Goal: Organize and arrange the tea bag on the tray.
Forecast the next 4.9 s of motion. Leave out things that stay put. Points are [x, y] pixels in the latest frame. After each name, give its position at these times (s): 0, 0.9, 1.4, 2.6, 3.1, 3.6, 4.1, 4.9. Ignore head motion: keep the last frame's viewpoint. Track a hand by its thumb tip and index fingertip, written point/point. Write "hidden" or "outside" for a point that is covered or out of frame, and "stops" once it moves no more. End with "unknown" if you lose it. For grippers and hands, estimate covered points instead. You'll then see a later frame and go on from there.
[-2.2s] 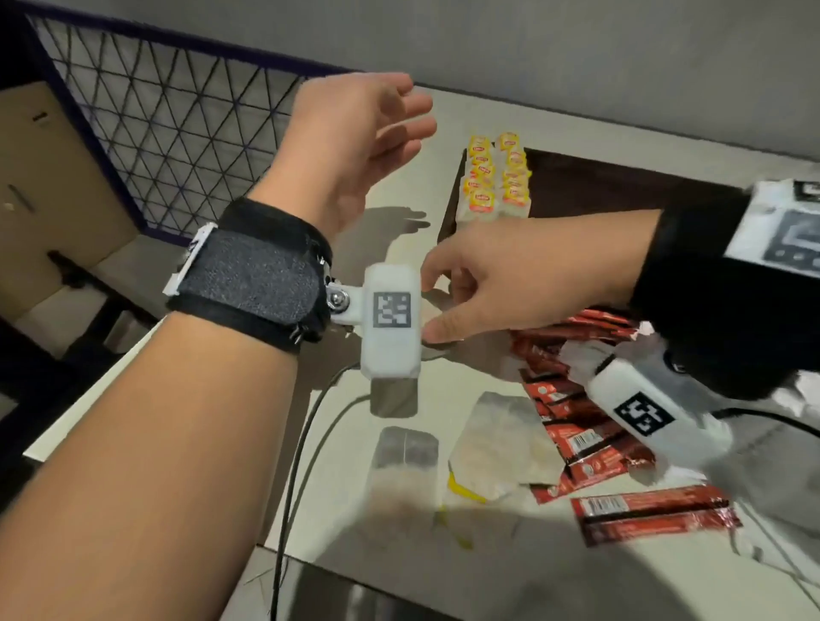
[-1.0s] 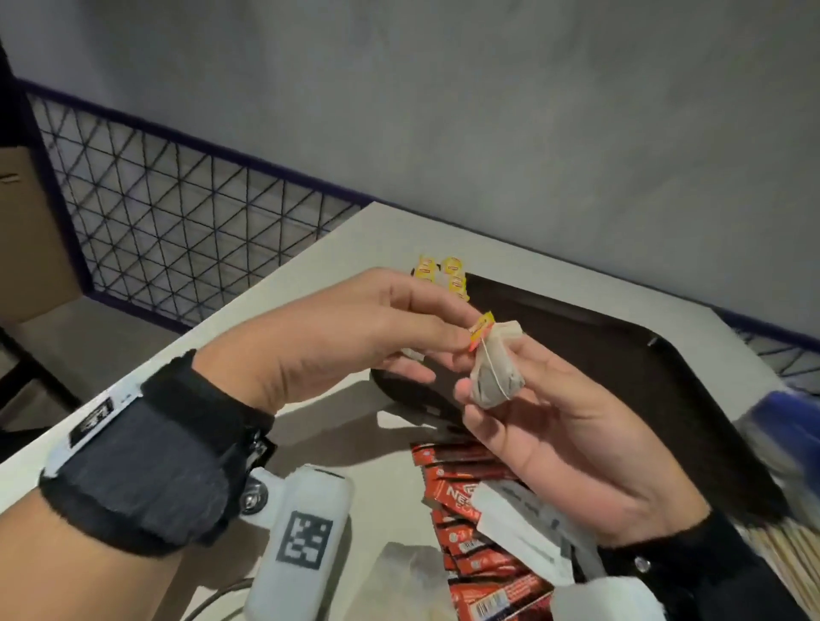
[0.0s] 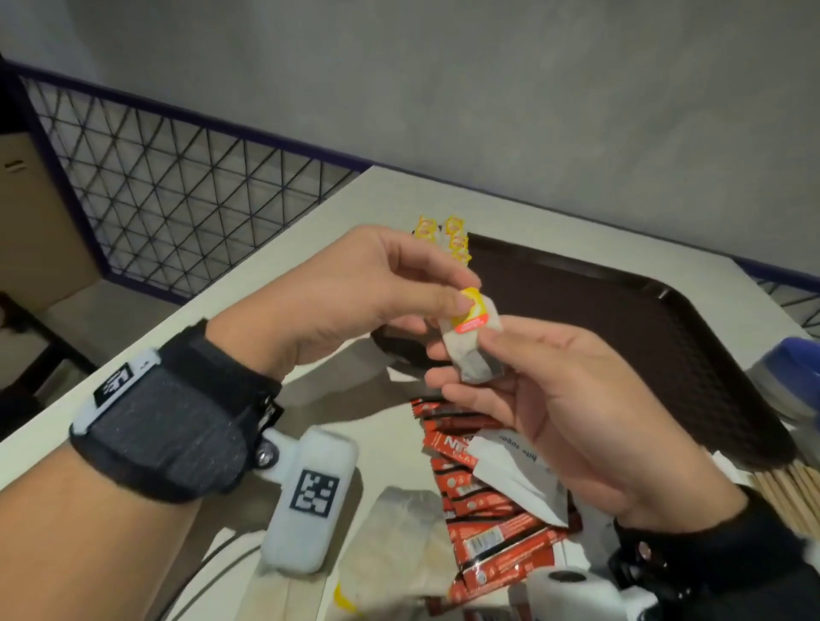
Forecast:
tea bag with yellow tag: [471, 337] [384, 231] [405, 253] hidden hidden hidden hidden hidden
tea bag with yellow tag: [282, 597] [282, 597] [297, 620] [462, 291] [453, 305] [446, 308] stops
tea bag with yellow tag: [395, 548] [395, 548] [395, 548] [395, 548] [395, 548] [395, 548] [395, 548] [413, 545]
left hand: [466, 310]/[472, 292] [369, 216]/[377, 203] [404, 237]/[405, 212] [379, 199]/[378, 209] [389, 219]/[388, 225] [389, 222]/[388, 228] [387, 200]/[388, 211] [374, 597]/[383, 581]
right hand: [483, 330]/[443, 336] outside [273, 614]/outside [473, 275]/[479, 276] [456, 293]/[461, 284] [450, 323]/[452, 285] [444, 366]/[447, 330] outside/[435, 595]

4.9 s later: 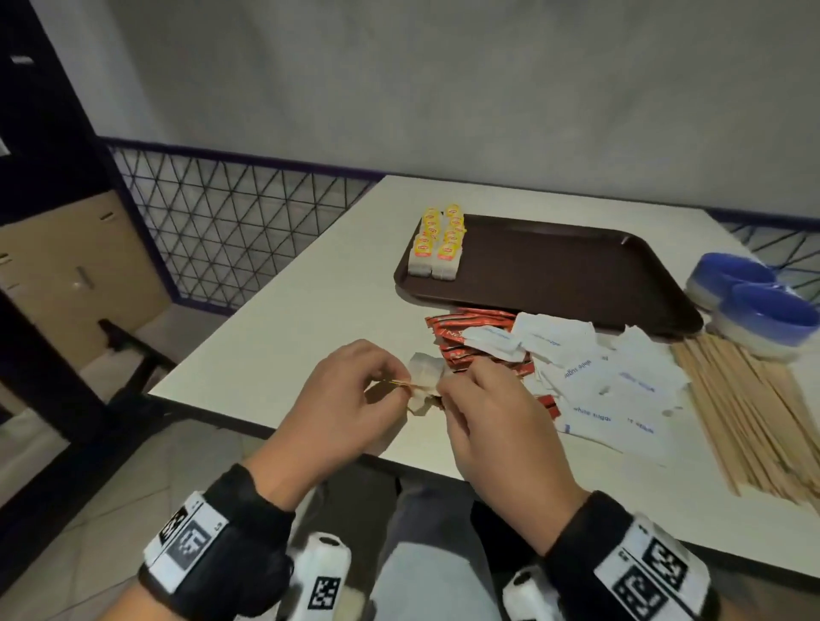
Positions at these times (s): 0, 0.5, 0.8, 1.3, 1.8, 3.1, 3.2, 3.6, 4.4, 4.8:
tea bag with yellow tag: [428, 376] [447, 373] [453, 376] [429, 328] [420, 266] [413, 266] stops
tea bag with yellow tag: [413, 393] [402, 354] [394, 351] [377, 347] [369, 340] [366, 340] [371, 343] [383, 362] [392, 376] [396, 367]
tea bag with yellow tag: [387, 400] [387, 400] [387, 400] [387, 400] [387, 400] [382, 411] [386, 390] [393, 363] [402, 374] [407, 368]
left hand: [407, 392]/[412, 388] [390, 350]/[396, 345] [388, 343]/[391, 336] [375, 349]/[364, 318] [379, 344]/[369, 332] [359, 338]/[322, 346] [365, 341]/[344, 344] [372, 345]/[385, 341] [393, 363]/[394, 362] [391, 364]/[390, 363]
right hand: [447, 415]/[443, 400] [475, 369]/[459, 362] [476, 365]/[462, 352] [429, 305]/[416, 296] [429, 249]/[425, 250] [377, 392]/[382, 398] [382, 365]/[385, 369] [395, 352]/[387, 333] [395, 342]/[397, 339] [409, 338]/[403, 340]

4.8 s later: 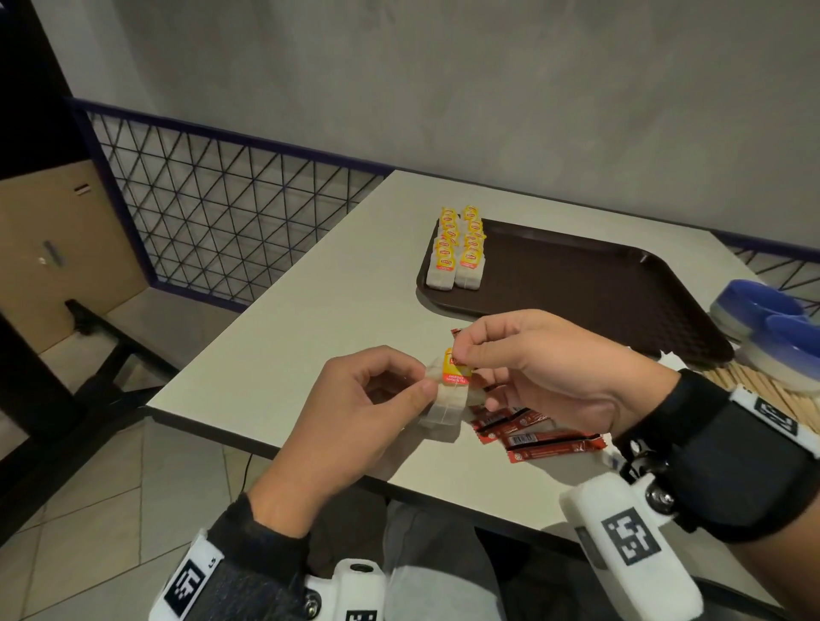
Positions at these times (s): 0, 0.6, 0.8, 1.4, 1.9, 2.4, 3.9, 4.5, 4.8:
tea bag with yellow tag: [439, 391] [417, 370] [426, 374] [429, 354] [469, 281] [468, 279] hidden hidden hidden
tea bag with yellow tag: [451, 392] [443, 392] [430, 387] [432, 366] [469, 290] [467, 287] [471, 278] stops
left hand: [433, 386]/[435, 387] [398, 364]/[413, 353] [408, 368]/[416, 356] [406, 369]/[400, 344] [398, 363]/[405, 356] [399, 362]/[402, 358] [479, 274]/[445, 254] [468, 271]/[444, 259] [465, 271]/[446, 261]
right hand: [454, 359]/[447, 360] [443, 375]/[439, 352] [429, 365]/[429, 343] [430, 359]/[435, 360] [475, 282]/[474, 280] [466, 291]/[473, 279] [500, 240]/[495, 236] [499, 245]/[492, 244] [489, 243]/[479, 247]

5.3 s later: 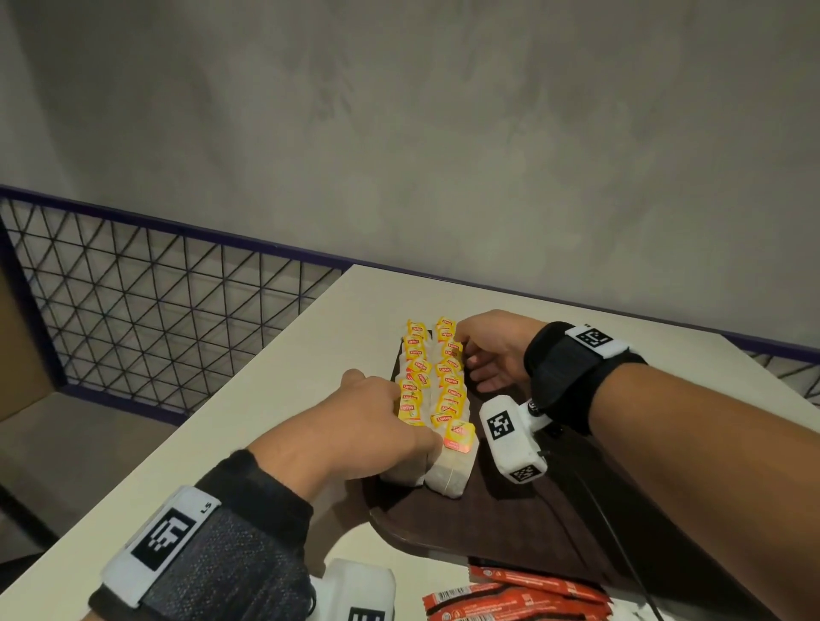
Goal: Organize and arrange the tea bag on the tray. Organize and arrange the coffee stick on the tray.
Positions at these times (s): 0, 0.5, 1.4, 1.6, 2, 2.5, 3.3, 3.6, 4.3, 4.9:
left hand: [446, 440]/[424, 418] [449, 435]/[424, 407] [444, 426]/[425, 414] [443, 428]/[424, 412] [447, 429]/[415, 406] [440, 431]/[415, 418] outside outside outside outside
right hand: [456, 345]/[460, 358] [444, 329]/[456, 354] [417, 339]/[387, 320] [407, 354]/[389, 342] [415, 351]/[400, 336] [426, 330]/[404, 296] unknown

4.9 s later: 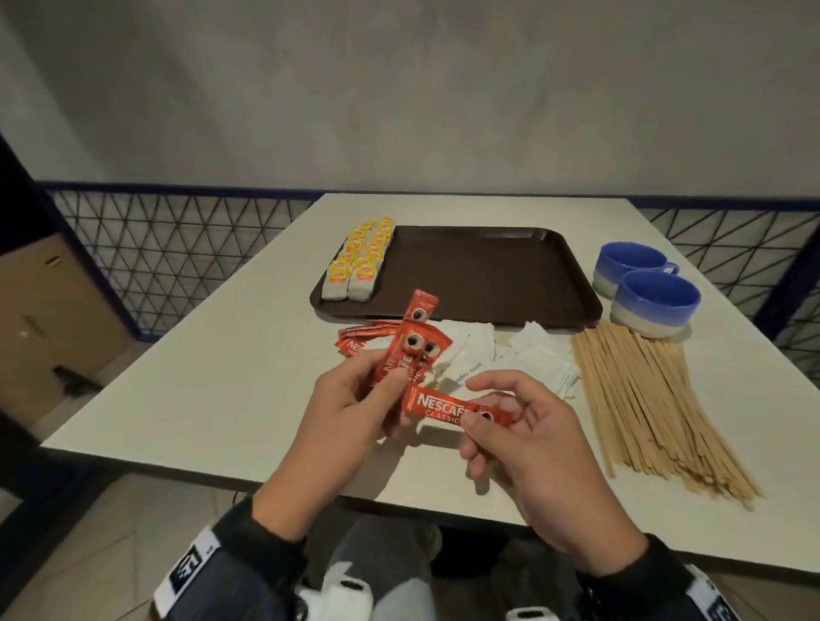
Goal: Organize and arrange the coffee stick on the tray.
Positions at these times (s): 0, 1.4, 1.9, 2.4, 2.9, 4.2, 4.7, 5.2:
red Nescafe coffee stick: [455, 411] [449, 403] [454, 393] hidden hidden hidden hidden [415, 236]
bunch of red Nescafe coffee sticks: [407, 355] [406, 374] [350, 364] hidden hidden hidden hidden [299, 340]
left hand: [400, 370]/[418, 366] [415, 393]/[426, 390] [352, 381]/[362, 391] unknown
right hand: [465, 418]/[463, 388] [458, 403]/[452, 395] [457, 396]/[451, 398] unknown

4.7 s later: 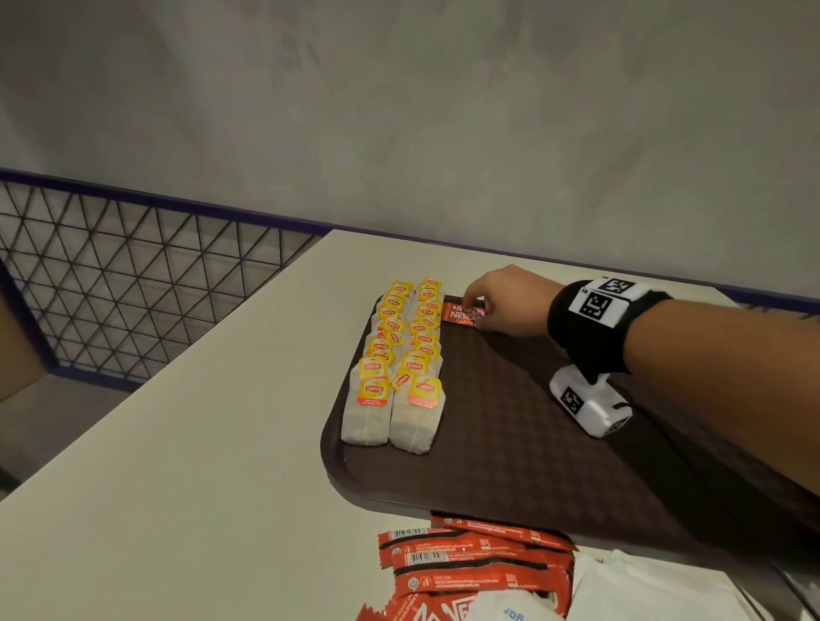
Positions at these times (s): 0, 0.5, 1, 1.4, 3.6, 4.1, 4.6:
bunch of red Nescafe coffee sticks: hidden outside outside outside [476, 337] stops

